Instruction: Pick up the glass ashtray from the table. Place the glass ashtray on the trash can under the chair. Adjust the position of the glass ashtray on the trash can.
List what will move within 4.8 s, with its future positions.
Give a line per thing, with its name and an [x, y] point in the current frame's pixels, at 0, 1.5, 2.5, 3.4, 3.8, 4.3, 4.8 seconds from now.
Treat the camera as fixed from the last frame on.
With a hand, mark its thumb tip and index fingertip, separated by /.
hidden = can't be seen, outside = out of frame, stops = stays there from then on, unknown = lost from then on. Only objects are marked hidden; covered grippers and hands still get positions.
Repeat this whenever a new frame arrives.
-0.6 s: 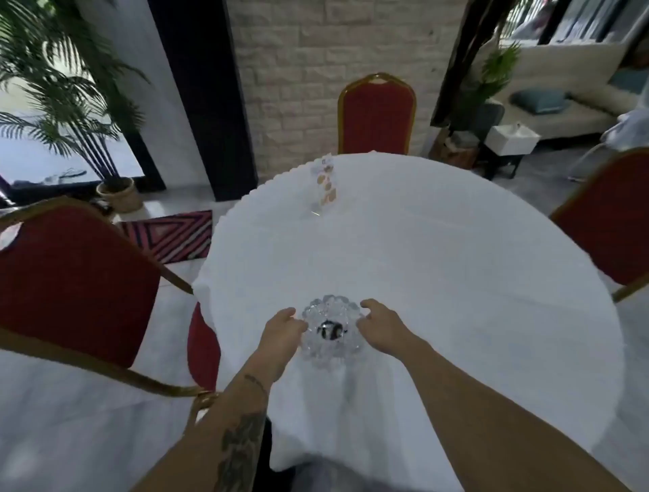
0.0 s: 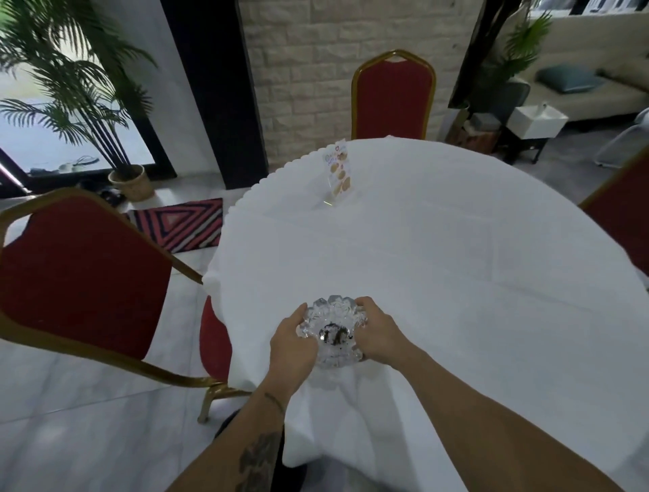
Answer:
clear scalloped glass ashtray: [333, 331] [200, 485] [237, 454] [233, 470] [233, 469] [229, 473] [229, 477]
left hand: [308, 342]/[306, 304] [174, 484]/[189, 450] [219, 455]/[232, 438] [215, 469]/[228, 456] [215, 468]/[228, 453] [210, 469]/[225, 453] [210, 471]/[222, 464]
right hand: [362, 331]/[350, 307] [223, 470]/[222, 446] [260, 455]/[239, 441] [252, 477]/[241, 458] [254, 476]/[240, 459] [245, 475]/[235, 461] [246, 476]/[236, 464]

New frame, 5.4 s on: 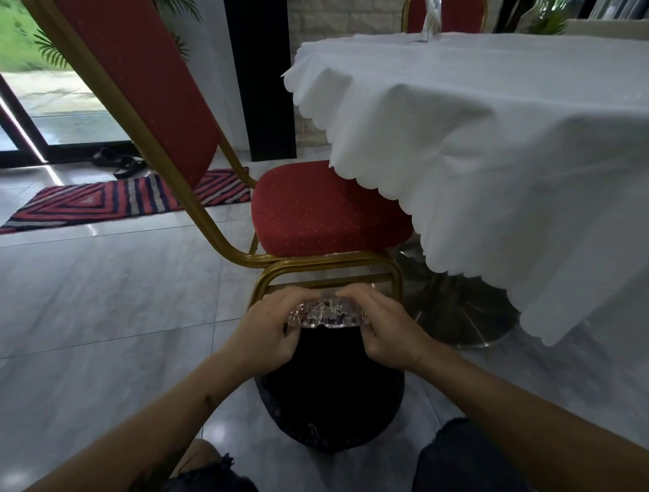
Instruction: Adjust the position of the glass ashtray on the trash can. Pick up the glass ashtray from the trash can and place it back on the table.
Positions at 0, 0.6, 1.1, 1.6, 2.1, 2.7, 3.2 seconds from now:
clear scalloped glass ashtray: [328, 310] [329, 313] [312, 208] outside outside [593, 7] [593, 21]
left hand: [301, 322]/[321, 293] [302, 297]/[309, 277] [266, 178]/[275, 158] outside outside outside [556, 15]/[530, 17]
right hand: [356, 321]/[334, 295] [354, 305]/[346, 269] [349, 201]/[341, 157] outside outside outside/[601, 1] outside/[604, 15]

